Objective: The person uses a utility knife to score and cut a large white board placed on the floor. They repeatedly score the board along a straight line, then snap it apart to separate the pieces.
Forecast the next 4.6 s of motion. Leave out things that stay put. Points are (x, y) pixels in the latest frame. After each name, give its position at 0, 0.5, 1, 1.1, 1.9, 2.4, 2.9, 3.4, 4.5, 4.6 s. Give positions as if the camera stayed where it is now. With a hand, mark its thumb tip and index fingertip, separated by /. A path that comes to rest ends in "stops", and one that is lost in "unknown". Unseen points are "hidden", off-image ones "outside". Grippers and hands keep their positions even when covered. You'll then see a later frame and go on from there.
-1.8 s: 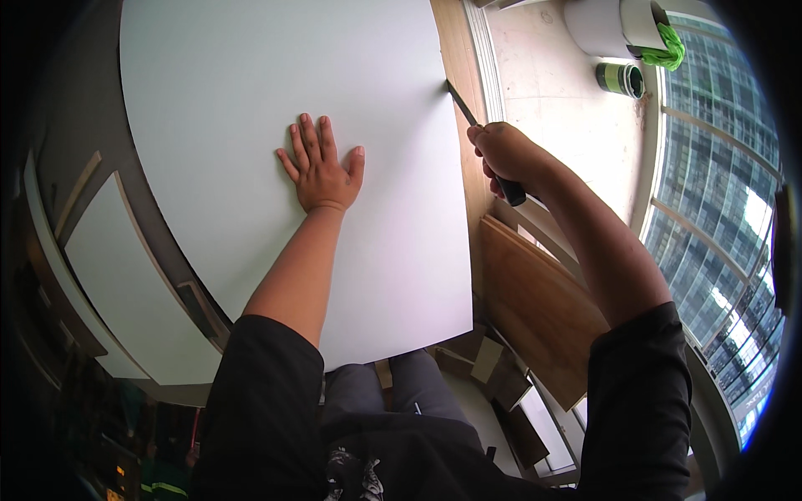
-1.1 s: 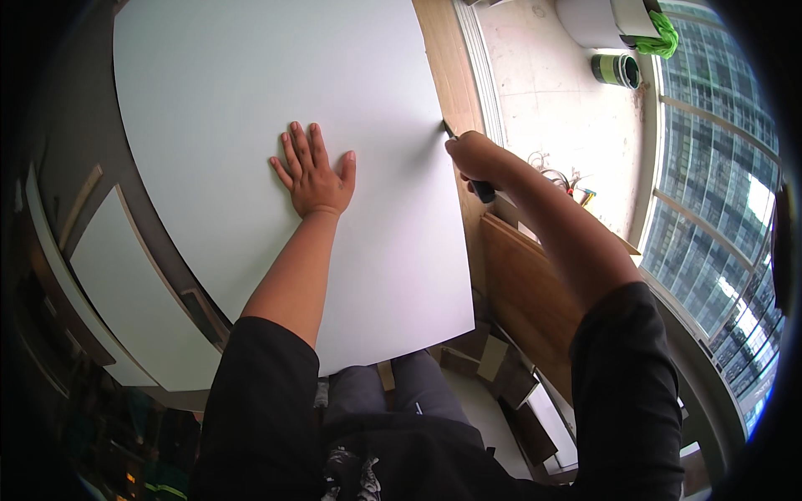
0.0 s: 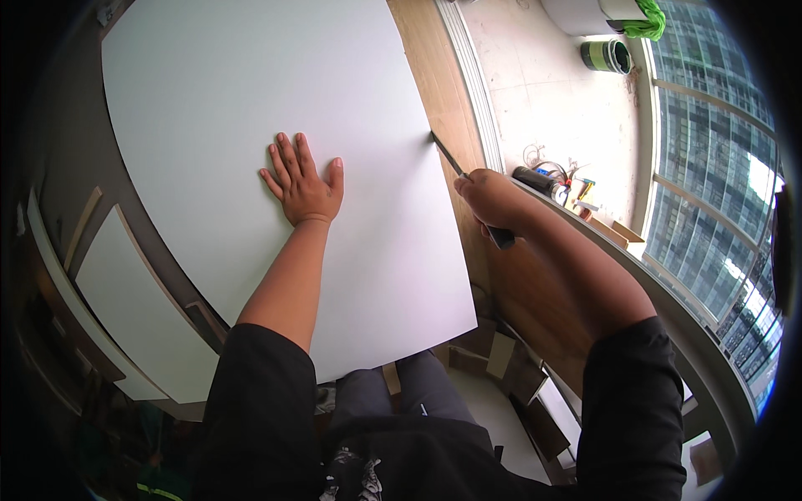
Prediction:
metal file with black handle: (469, 185) (466, 203) (471, 207) (461, 183) (443, 116) (466, 167) (443, 182) (499, 288) (465, 376) (463, 375)
right hand: (457, 180)/(465, 202) (457, 198)/(466, 217) (459, 193)/(467, 210) (453, 175)/(461, 195) (433, 114)/(440, 134) (450, 156)/(459, 179) (442, 193)/(446, 210) (490, 317)/(490, 322) (459, 386)/(457, 389) (456, 386)/(455, 391)

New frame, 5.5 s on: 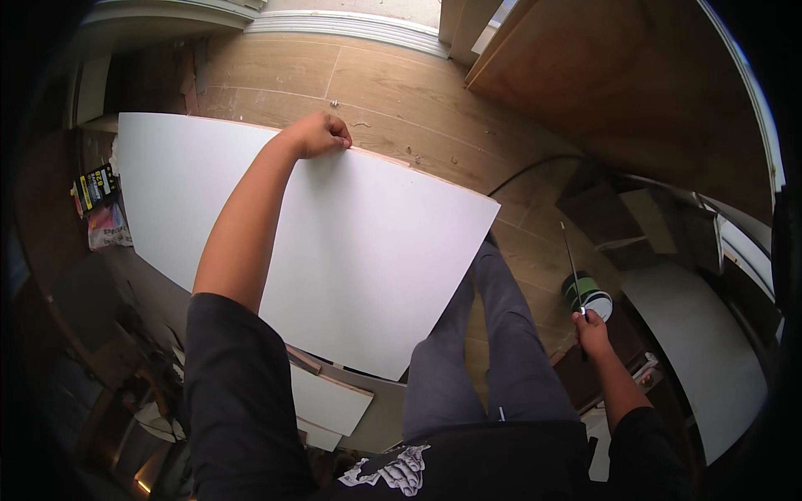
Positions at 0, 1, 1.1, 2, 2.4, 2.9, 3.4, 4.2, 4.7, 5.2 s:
metal file with black handle: (578, 296) (576, 295) (579, 294) (575, 295) (578, 291) (575, 291) (574, 289) (572, 286) (572, 284) (576, 278)
left hand: (343, 143)/(344, 143) (343, 127)/(337, 127) (346, 136)/(340, 135) (333, 131)/(332, 132) (384, 149)/(383, 148) (396, 164)/(397, 167) (392, 159)/(394, 162) (396, 159)/(398, 166) (378, 123)/(375, 124) (393, 180)/(364, 145)
right hand: (574, 314)/(577, 320) (573, 311)/(575, 319) (574, 311)/(575, 318) (570, 311)/(572, 319) (573, 307)/(574, 317) (570, 308)/(571, 316) (570, 306)/(571, 314) (567, 304)/(568, 312) (567, 300)/(569, 309) (572, 294)/(575, 305)

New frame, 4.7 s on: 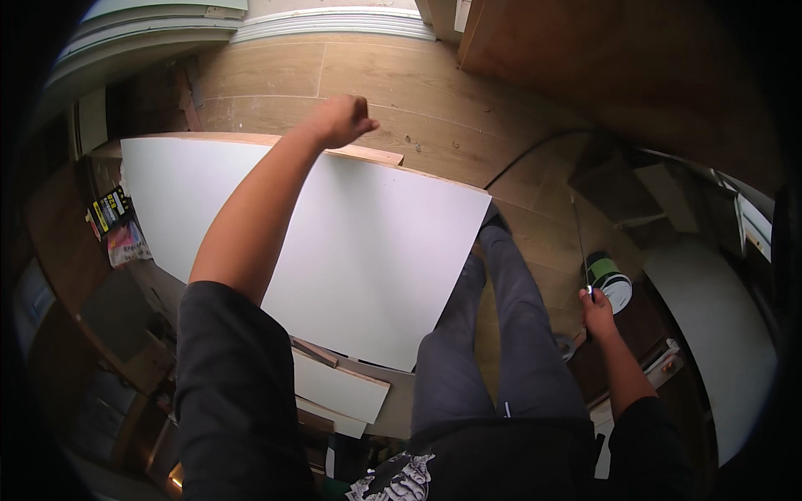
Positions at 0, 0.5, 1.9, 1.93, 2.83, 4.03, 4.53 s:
metal file with black handle: (585, 271) (589, 264) (484, 163) (483, 167) (463, 265) (368, 444) hidden
left hand: (361, 120)/(360, 121) (383, 177)/(350, 145) (445, 392)/(432, 377) (444, 396)/(434, 382) (506, 407)/(516, 394) outside (569, 404)/(564, 399)
right hand: (580, 288)/(583, 297) (586, 282)/(589, 293) (510, 214)/(526, 215) (513, 211)/(527, 214) (500, 268)/(517, 251) (409, 442)/(405, 437) (609, 273)/(614, 247)

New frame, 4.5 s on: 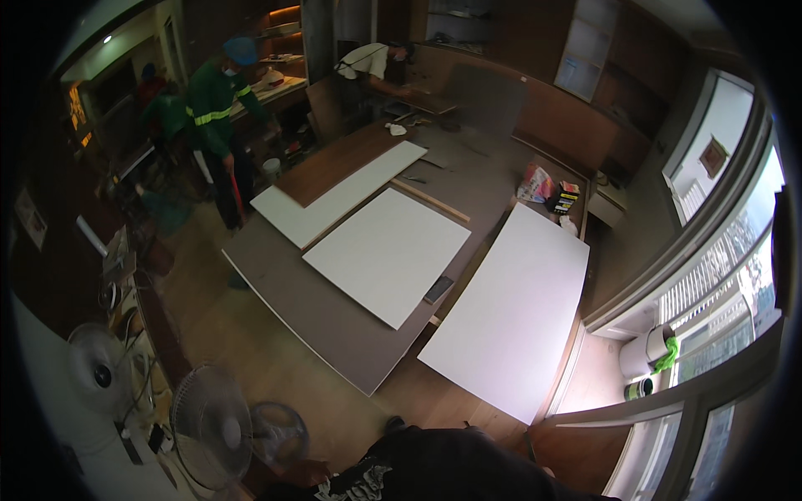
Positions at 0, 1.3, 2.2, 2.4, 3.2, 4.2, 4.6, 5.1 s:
metal file with black handle: hidden (524, 401) (528, 408) (521, 406) (524, 401) (529, 407) (539, 408) (542, 408)
left hand: (326, 475)/(329, 471) (365, 475)/(351, 467) (364, 477)/(360, 470) (363, 471)/(362, 467) (377, 476)/(371, 469) (376, 467)/(362, 462) stops
right hand: (523, 464)/(525, 466) (519, 421)/(524, 422) (524, 430)/(529, 431) (516, 426)/(521, 428) (526, 419)/(528, 418) (535, 429)/(535, 427) (542, 426)/(537, 429) (542, 430)/(544, 433)

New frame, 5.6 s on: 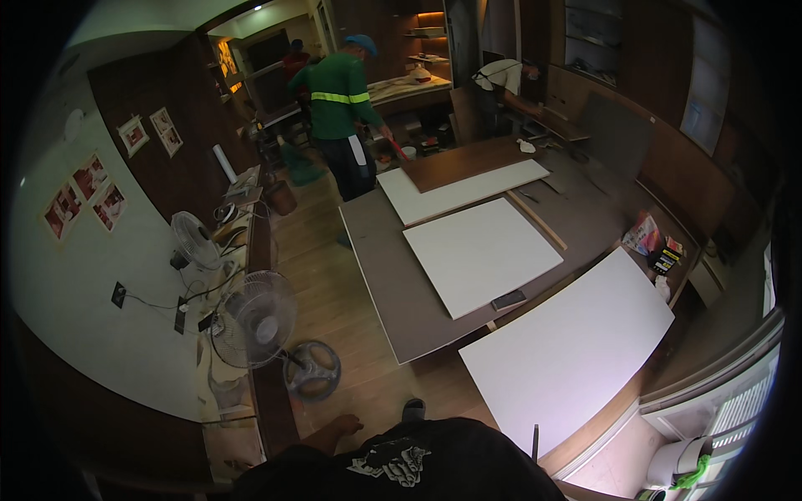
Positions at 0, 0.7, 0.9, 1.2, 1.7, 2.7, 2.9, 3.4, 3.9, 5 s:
metal file with black handle: (535, 448) (530, 449) (529, 449) (528, 451) (516, 452) (534, 464) (532, 476) (532, 489) (597, 446) (600, 400)
left hand: (360, 430)/(358, 425) (357, 430)/(361, 426) (355, 432)/(361, 428) (357, 428)/(352, 425) (345, 437)/(350, 428) (356, 392)/(354, 386) (356, 390)/(353, 384) (379, 377)/(376, 374) (453, 348)/(448, 348) (608, 352)/(610, 335)
right hand: (515, 452)/(517, 456) (515, 457)/(518, 460) (517, 466)/(520, 468) (516, 472)/(519, 474) (500, 474)/(503, 477) (516, 476)/(512, 482) (518, 479)/(513, 487) (514, 492)/(520, 493) (604, 455)/(601, 449) (598, 399)/(609, 394)

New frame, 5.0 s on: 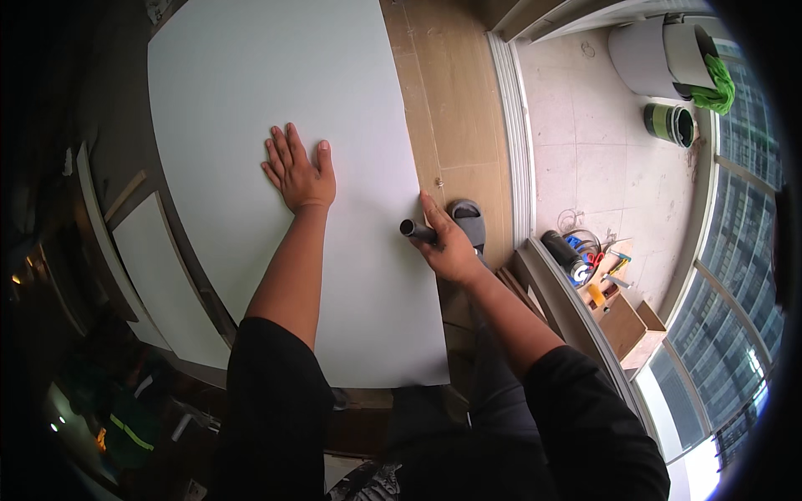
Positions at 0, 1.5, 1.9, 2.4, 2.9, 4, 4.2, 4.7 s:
metal file with black handle: (424, 233) (394, 59) (393, 54) (393, 51) (395, 55) (386, 42) stops
right hand: (418, 238)/(427, 191) outside/(393, 54) (403, 1)/(391, 54) (404, 1)/(395, 54) (410, 1)/(393, 33) outside/(391, 34) outside/(395, 25) outside/(392, 31)

